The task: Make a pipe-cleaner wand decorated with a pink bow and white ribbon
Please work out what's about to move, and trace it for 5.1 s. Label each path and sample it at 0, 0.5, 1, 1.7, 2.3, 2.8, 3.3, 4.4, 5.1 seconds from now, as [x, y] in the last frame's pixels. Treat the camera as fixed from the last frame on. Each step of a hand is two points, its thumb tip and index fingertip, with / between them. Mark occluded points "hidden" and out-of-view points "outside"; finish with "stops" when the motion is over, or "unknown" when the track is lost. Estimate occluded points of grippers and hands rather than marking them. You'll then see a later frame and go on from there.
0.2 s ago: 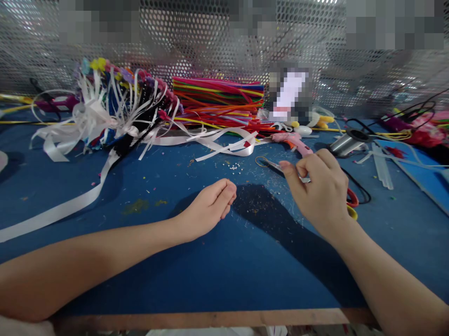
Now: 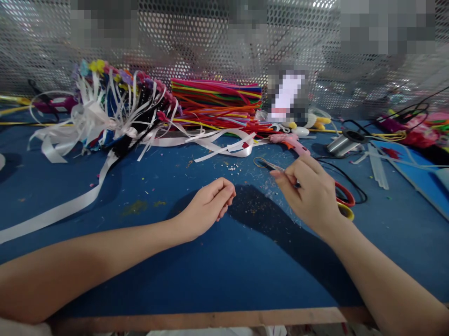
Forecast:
thin clear thread with small beads: [235, 189] [261, 204] [255, 208] [245, 213] [238, 201] [236, 196] [248, 207] [243, 254] [244, 248]
left hand: [234, 186]/[233, 199] [248, 212]/[259, 209] [246, 206]/[251, 217] [242, 208]/[238, 228] [234, 200]/[230, 219] [232, 191]/[232, 205] [241, 212]/[240, 228] [231, 179]/[239, 183] [243, 213]/[248, 224]
right hand: [276, 173]/[296, 188] [263, 192]/[280, 206] [276, 177]/[316, 198] [270, 180]/[311, 202] [270, 173]/[304, 193] [272, 200]/[268, 218] [283, 166]/[276, 173] [258, 196]/[247, 199] [251, 190]/[248, 194]

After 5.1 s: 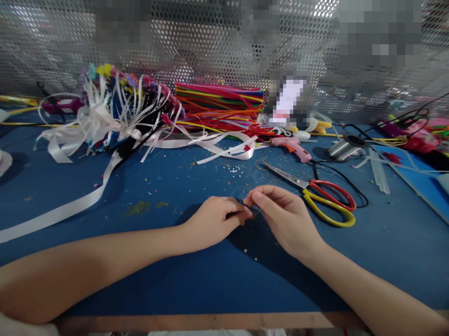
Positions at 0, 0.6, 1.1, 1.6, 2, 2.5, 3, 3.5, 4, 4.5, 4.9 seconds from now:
thin clear thread with small beads: [246, 250] [257, 263] [256, 266] [254, 276] [257, 274] [256, 273] [255, 269] [250, 266] [251, 267] [252, 270] [253, 270]
left hand: [244, 215]/[249, 226] [242, 190]/[243, 187] [238, 188]/[235, 189] [242, 198]/[240, 200] [224, 174]/[227, 171] [227, 167]/[227, 171] [258, 194]/[248, 201] [255, 194]/[248, 201] [254, 195]/[244, 202] [239, 178]/[237, 185] [251, 194]/[246, 184]
right hand: [253, 193]/[250, 197] [244, 202]/[244, 211] [250, 201]/[251, 206] [245, 200]/[243, 203] [256, 187]/[256, 193] [255, 184]/[253, 187] [263, 204]/[268, 206] [259, 204]/[260, 207] [255, 200]/[245, 195] [259, 194]/[247, 193] [259, 189]/[253, 187]

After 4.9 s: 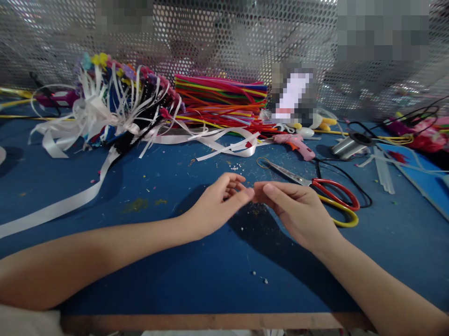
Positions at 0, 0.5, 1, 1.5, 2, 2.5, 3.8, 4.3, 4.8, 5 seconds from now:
thin clear thread with small beads: [254, 273] [265, 269] [234, 223] [230, 223] [229, 227] [228, 226] [235, 218] [252, 189] [252, 186] [253, 182]
left hand: [253, 193]/[247, 182] [247, 194]/[250, 193] [234, 183]/[240, 186] [234, 176]/[240, 182] [241, 178]/[247, 186] [238, 175]/[246, 183] [233, 175]/[245, 181] [254, 195]/[251, 197] [250, 188]/[251, 190] [245, 185]/[245, 186]
right hand: [262, 188]/[255, 186] [330, 147]/[311, 150] [304, 161]/[291, 161] [255, 205]/[245, 214] [258, 202]/[246, 214] [251, 203]/[242, 211] [243, 211]/[237, 210] [258, 195]/[251, 189] [259, 191]/[252, 186] [270, 182]/[261, 184]

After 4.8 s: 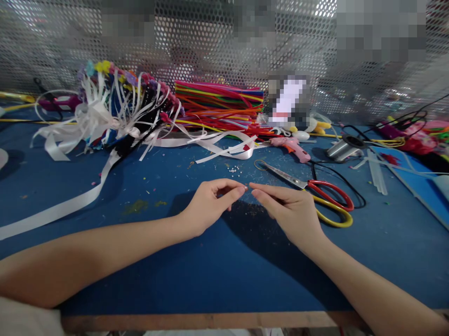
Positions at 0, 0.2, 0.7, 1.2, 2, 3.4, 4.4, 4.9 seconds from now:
thin clear thread with small beads: [248, 188] [249, 183] [254, 205] [253, 204] [247, 204] [243, 196] [240, 188] [239, 185]
left hand: [246, 189]/[247, 191] [241, 187]/[242, 188] [248, 212]/[250, 210] [247, 208]/[251, 205] [240, 205]/[247, 208] [242, 194]/[240, 199] [238, 187]/[233, 195] [237, 183]/[231, 191]
right hand: [255, 192]/[248, 187] [265, 183]/[258, 186] [258, 196]/[255, 204] [258, 207]/[258, 218] [259, 206]/[250, 213] [251, 198]/[245, 201] [296, 162]/[294, 172] [259, 185]/[256, 184]

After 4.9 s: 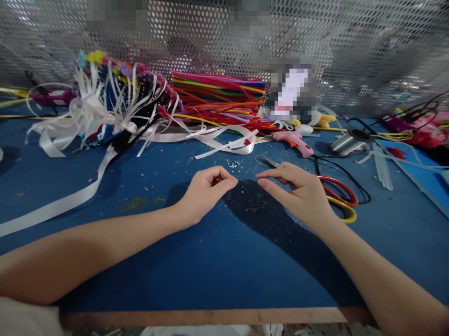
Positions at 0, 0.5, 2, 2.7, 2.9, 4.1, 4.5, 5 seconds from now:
thin clear thread with small beads: [240, 181] [238, 180] [245, 179] [248, 187] [247, 181] [247, 186] [249, 186] [251, 191]
left hand: [238, 178]/[231, 187] [237, 177]/[229, 185] [232, 176]/[244, 181] [245, 184]/[246, 193] [243, 178]/[247, 185] [239, 178]/[247, 191] [246, 184]/[248, 194] [249, 195]/[251, 195]
right hand: [260, 180]/[257, 179] [282, 160]/[285, 163] [316, 147]/[320, 151] [308, 148]/[311, 152] [306, 148]/[310, 152] [324, 139]/[325, 147] [333, 135]/[335, 145] [344, 131]/[343, 142]

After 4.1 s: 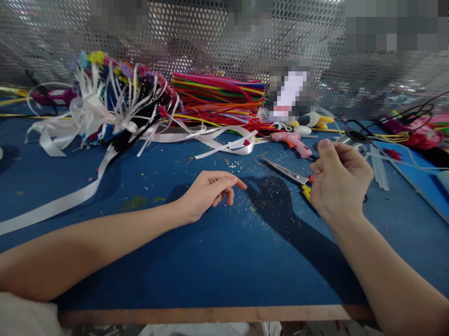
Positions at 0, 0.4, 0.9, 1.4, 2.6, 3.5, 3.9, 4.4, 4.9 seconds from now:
thin clear thread with small beads: [246, 186] [248, 186] [250, 190] [250, 193] [243, 188] [240, 194] [244, 184] [254, 195] [254, 212]
left hand: [238, 177]/[246, 191] [245, 184]/[247, 193] [248, 194]/[250, 194] [250, 197]/[249, 199] [241, 187]/[241, 193] [236, 192]/[235, 199] [241, 184]/[238, 190] [247, 199]/[245, 201] [250, 217]/[251, 220]
right hand: [321, 140]/[323, 148] [330, 136]/[332, 146] [341, 132]/[340, 143] [344, 133]/[343, 142] [346, 134]/[362, 162] [336, 144]/[347, 162] [306, 163]/[304, 137] [260, 175]/[253, 176] [280, 160]/[276, 163]

